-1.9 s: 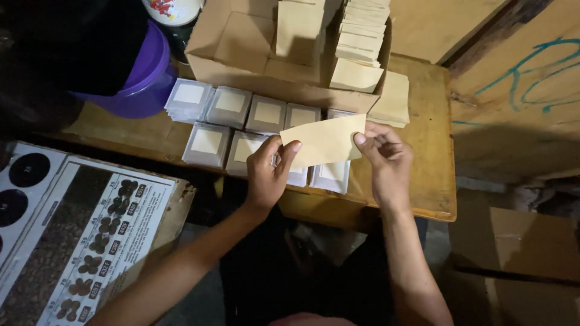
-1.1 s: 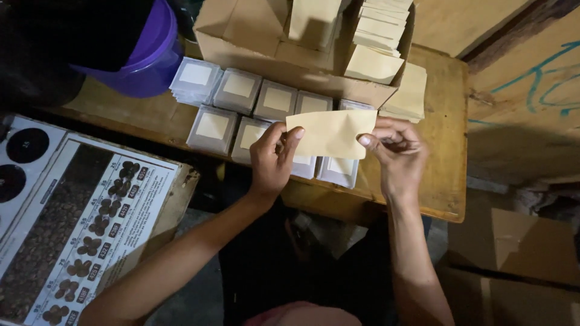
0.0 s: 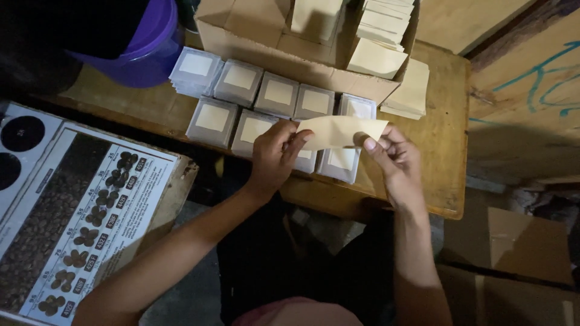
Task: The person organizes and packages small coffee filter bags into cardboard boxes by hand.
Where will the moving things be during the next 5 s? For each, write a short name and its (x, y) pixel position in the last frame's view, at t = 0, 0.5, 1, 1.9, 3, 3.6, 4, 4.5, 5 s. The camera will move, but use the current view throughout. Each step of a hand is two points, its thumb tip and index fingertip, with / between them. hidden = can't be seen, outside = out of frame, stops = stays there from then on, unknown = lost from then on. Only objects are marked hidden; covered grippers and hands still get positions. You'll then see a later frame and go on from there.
tan paper pouch: (340, 132) (346, 134) (359, 138) (378, 104) (311, 105) (305, 104) (309, 109) (315, 125) (322, 127)
white coffee filter bag: (341, 159) (341, 159) (341, 159) (341, 159) (341, 159) (347, 160) (380, 163) (374, 153) (373, 159)
left hand: (313, 130)/(297, 142) (308, 129)/(305, 130) (315, 140)/(313, 118) (311, 123)/(307, 103) (337, 103)/(282, 79) (317, 97)/(272, 85) (306, 94)/(275, 96) (319, 104)/(290, 111) (343, 119)/(281, 103)
right hand: (365, 136)/(365, 132) (382, 134)/(372, 127) (393, 139)/(383, 135) (403, 129)/(401, 111) (352, 163)/(365, 154) (343, 176)/(374, 157) (374, 163)/(386, 161) (365, 151)/(388, 154) (357, 154)/(376, 153)

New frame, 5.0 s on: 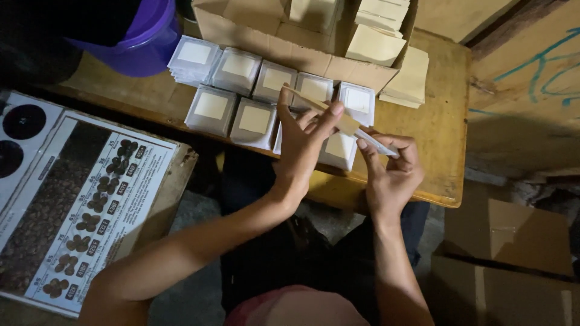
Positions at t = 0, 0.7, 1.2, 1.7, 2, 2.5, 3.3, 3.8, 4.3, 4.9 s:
tan paper pouch: (324, 110) (327, 115) (333, 122) (379, 131) (365, 147) (366, 147) (385, 120) (376, 104) (367, 96) (384, 58)
left hand: (344, 99)/(282, 88) (349, 107)/(282, 93) (348, 113)/(292, 100) (336, 112)/(345, 110) (371, 129)/(364, 123) (366, 128)/(354, 144) (368, 156)/(364, 140) (361, 137)/(353, 120) (351, 128)/(342, 112) (359, 56)/(358, 37)
right hand: (358, 140)/(377, 139) (356, 141)/(366, 133) (345, 147)/(353, 133) (370, 135)/(380, 128) (370, 147)/(380, 141) (376, 123)/(379, 127) (370, 126)/(394, 108) (379, 125)/(386, 122) (382, 126)/(377, 138) (399, 63)/(414, 44)

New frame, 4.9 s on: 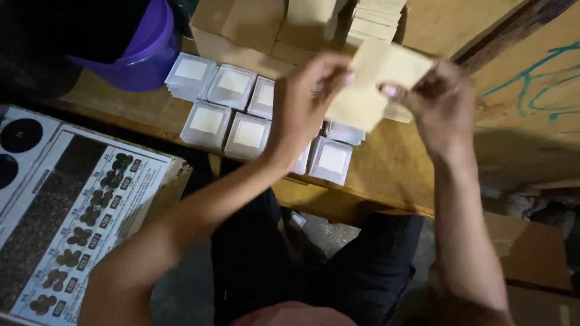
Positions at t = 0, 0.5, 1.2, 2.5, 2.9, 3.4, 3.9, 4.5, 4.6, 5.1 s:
tan paper pouch: (376, 83) outside (312, 21) stops
tan paper pouch: (406, 94) (406, 94) (406, 94) (406, 94) (406, 94) (413, 94) (447, 56) (314, 109) (313, 109) (324, 111)
left hand: (352, 82)/(351, 65) outside outside (289, 1)/outside (319, 3)/outside (325, 82)/(326, 66) (293, 114)/(290, 101) (296, 122)/(289, 115) (297, 121)/(289, 116) (301, 124)/(295, 120)
right hand: (390, 87)/(404, 70) outside outside outside (433, 75)/(442, 81) (416, 94)/(432, 91) (436, 72)/(449, 63) (334, 118)/(340, 101) (340, 110)/(347, 99) (344, 111)/(365, 100)

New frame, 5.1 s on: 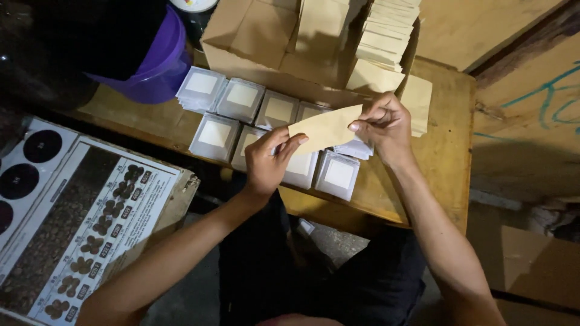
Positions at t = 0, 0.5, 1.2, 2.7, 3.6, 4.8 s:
tan paper pouch: (326, 129) (324, 123) (326, 128) (322, 134) (309, 149) (296, 133)
left hand: (305, 139)/(298, 134) (307, 136)/(301, 134) (306, 145)/(299, 143) (296, 137)/(294, 127) (327, 177)/(290, 105) (302, 144)/(275, 99)
right hand: (350, 124)/(371, 113) (350, 125)/(359, 124) (347, 128)/(357, 126) (362, 138)/(354, 121) (315, 197)/(320, 157) (328, 184)/(357, 183)

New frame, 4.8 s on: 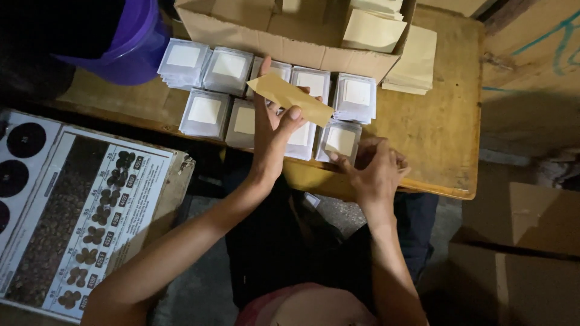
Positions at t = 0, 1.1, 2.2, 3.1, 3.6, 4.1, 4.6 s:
tan paper pouch: (291, 99) (301, 106) (311, 116) (330, 131) (358, 144) (332, 130) (361, 106)
white coffee filter bag: (340, 141) (384, 140) (355, 142) hidden hidden hidden hidden
left hand: (299, 113)/(265, 64) (298, 99)/(269, 83) (321, 119)/(287, 83) (314, 122)/(320, 99) (353, 141)/(345, 119) (320, 114)/(318, 120) (340, 141)/(335, 115)
right hand: (330, 156)/(361, 152) (377, 147)/(402, 133) (350, 145)/(356, 142) (341, 156)/(387, 131) (351, 159)/(362, 148) (336, 158)/(341, 151) (378, 128)/(372, 128)

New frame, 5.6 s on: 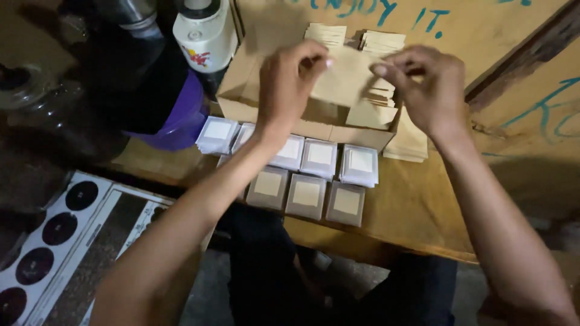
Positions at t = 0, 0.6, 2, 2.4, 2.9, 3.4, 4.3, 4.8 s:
tan paper pouch: (346, 77) (323, 73) (318, 82) stops
tan paper pouch: (408, 138) (408, 138) (408, 138) (408, 138) (408, 138) (418, 134) (305, 177) (312, 177)
left hand: (328, 65)/(330, 59) (305, 61)/(305, 55) (295, 76)/(300, 62) (299, 69)/(297, 56) (325, 95)/(328, 81) (299, 166)/(305, 158) (298, 182)/(290, 188) (299, 180)/(282, 192)
right hand: (376, 70)/(381, 69) (347, 54)/(343, 51) (342, 64)/(339, 63) (380, 46)/(382, 38) (431, 126)/(448, 118) (428, 132)/(448, 128) (347, 178)/(358, 167) (352, 187)/(374, 176)

